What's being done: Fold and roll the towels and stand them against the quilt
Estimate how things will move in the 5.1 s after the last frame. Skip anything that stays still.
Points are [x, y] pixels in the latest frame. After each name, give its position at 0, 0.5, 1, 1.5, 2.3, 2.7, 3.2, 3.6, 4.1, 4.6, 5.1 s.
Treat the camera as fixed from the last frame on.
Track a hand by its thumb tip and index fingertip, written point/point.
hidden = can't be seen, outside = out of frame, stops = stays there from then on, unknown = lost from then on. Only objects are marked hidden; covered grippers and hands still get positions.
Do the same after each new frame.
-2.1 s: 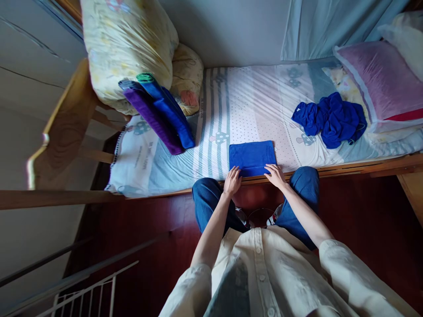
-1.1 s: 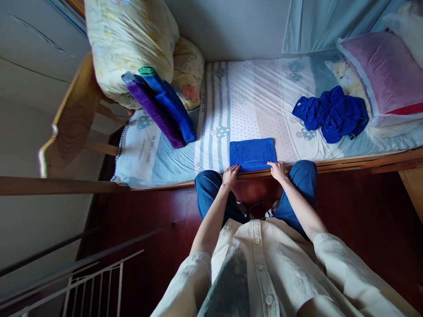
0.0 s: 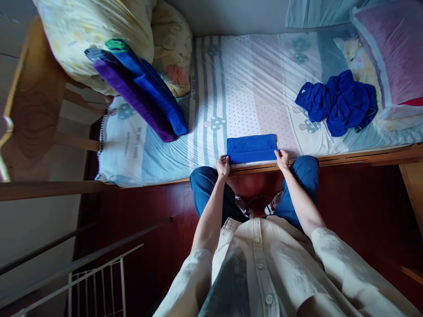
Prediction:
left hand: [226, 156]/[227, 156] [226, 158]/[227, 158] [226, 157]/[227, 159] [227, 158]/[226, 156] [232, 161]/[238, 154] [229, 170]/[235, 163] [228, 157]/[227, 153] unknown
right hand: [274, 149]/[276, 155] [274, 149]/[275, 152] [274, 150]/[275, 153] [274, 149]/[275, 151] [274, 156]/[266, 150] [277, 161]/[270, 155] [272, 149]/[273, 149] [273, 150]/[276, 155] [273, 150]/[274, 150] [265, 156]/[261, 148] [243, 158]/[237, 137]

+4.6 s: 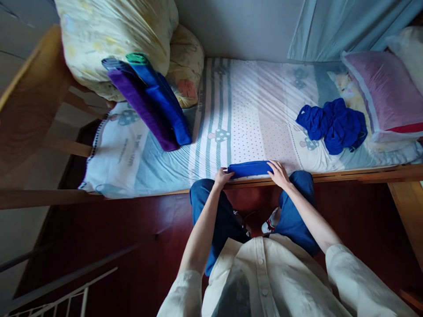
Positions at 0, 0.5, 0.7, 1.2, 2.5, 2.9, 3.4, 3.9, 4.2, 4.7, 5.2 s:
blue towel: [250, 169] [247, 166] [243, 164] [194, 152] [147, 124] [148, 123] [149, 124] [153, 127] stops
blue towel: hidden hidden hidden hidden hidden hidden hidden hidden [339, 137] [351, 134] outside
left hand: [234, 173]/[228, 169] [236, 166]/[234, 162] [232, 164]/[231, 158] [200, 158]/[194, 143] [175, 145]/[163, 143] [176, 146]/[159, 141] [174, 147]/[150, 142] [232, 185]/[234, 175] [242, 199]/[246, 192] [258, 212]/[260, 208] [303, 224]/[306, 212]
right hand: [269, 170]/[265, 162] [247, 172]/[242, 150] [238, 170]/[230, 154] [182, 151]/[187, 145] [121, 118]/[135, 111] [122, 119]/[134, 105] [163, 130]/[171, 112] [317, 150]/[320, 145] [324, 158]/[324, 153] [357, 143]/[354, 141] outside

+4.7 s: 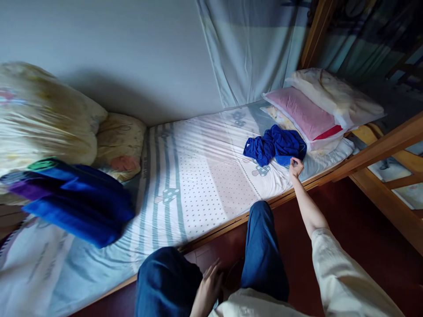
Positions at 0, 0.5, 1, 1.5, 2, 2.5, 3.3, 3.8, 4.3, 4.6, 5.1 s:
blue towel: [286, 151] [293, 209] outside hidden outside outside hidden outside [166, 255] [142, 200] [191, 200]
left hand: [219, 271]/[224, 263] [232, 283]/[234, 265] outside outside outside unknown
right hand: [292, 159]/[290, 157] [328, 204]/[318, 204] outside outside outside [322, 288]/[325, 290] [326, 236]/[315, 225] [327, 225]/[323, 220] [274, 169]/[275, 170] [264, 160]/[261, 159] [259, 188]/[256, 190]

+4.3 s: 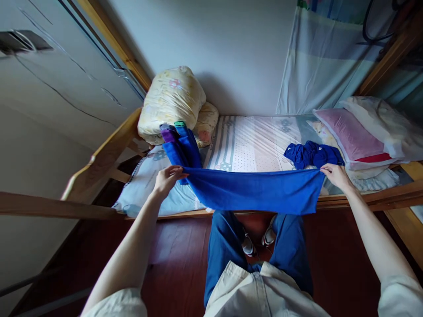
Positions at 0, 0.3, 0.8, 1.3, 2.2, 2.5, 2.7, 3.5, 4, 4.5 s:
blue towel: [254, 189] [243, 156] [246, 172] [246, 175] [243, 169] stops
left hand: [186, 167]/[181, 169] [180, 159]/[179, 161] [203, 196]/[204, 197] [197, 202]/[202, 201] [225, 189]/[225, 180] [225, 188]/[225, 180] [225, 188]/[225, 180] [224, 188]/[225, 180] [224, 188]/[225, 180] [208, 188]/[208, 181]
right hand: [319, 169]/[319, 171] [311, 161]/[308, 160] [292, 186]/[289, 186] [294, 192]/[289, 192] [235, 185]/[232, 178] [255, 182]/[252, 176] [270, 180]/[269, 174] [273, 178]/[275, 173] [250, 183]/[251, 176] [250, 183]/[251, 176]

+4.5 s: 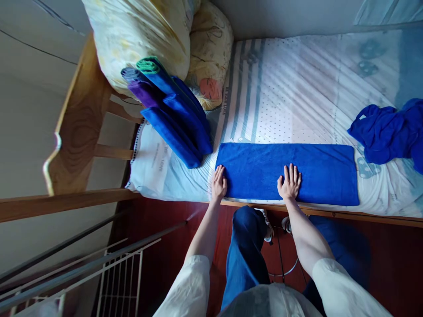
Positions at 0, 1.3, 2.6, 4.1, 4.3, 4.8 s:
left hand: [224, 176]/[225, 165] [239, 153]/[234, 143] [273, 170]/[273, 157] [278, 183]/[280, 170] [280, 203]/[287, 194] [275, 178]/[279, 176]
right hand: [282, 177]/[284, 165] [282, 177]/[284, 165] [315, 157]/[318, 145] [285, 205]/[283, 206] unknown

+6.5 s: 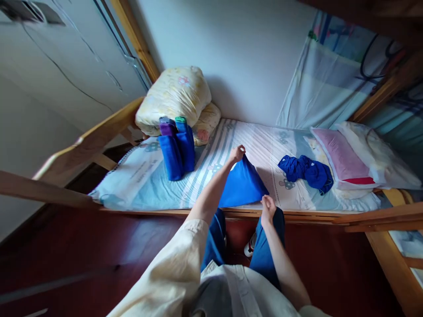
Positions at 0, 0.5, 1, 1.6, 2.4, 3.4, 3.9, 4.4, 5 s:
blue towel: [243, 183] [263, 172] [260, 180] [250, 204] [247, 157] [244, 183] stops
right hand: [263, 196]/[264, 195] [296, 169]/[297, 165] [297, 171]/[298, 166] [284, 192]/[286, 187] [268, 169]/[268, 166] [258, 203]/[264, 202] [258, 187]/[265, 188] [257, 169]/[258, 171] [258, 169]/[256, 166]

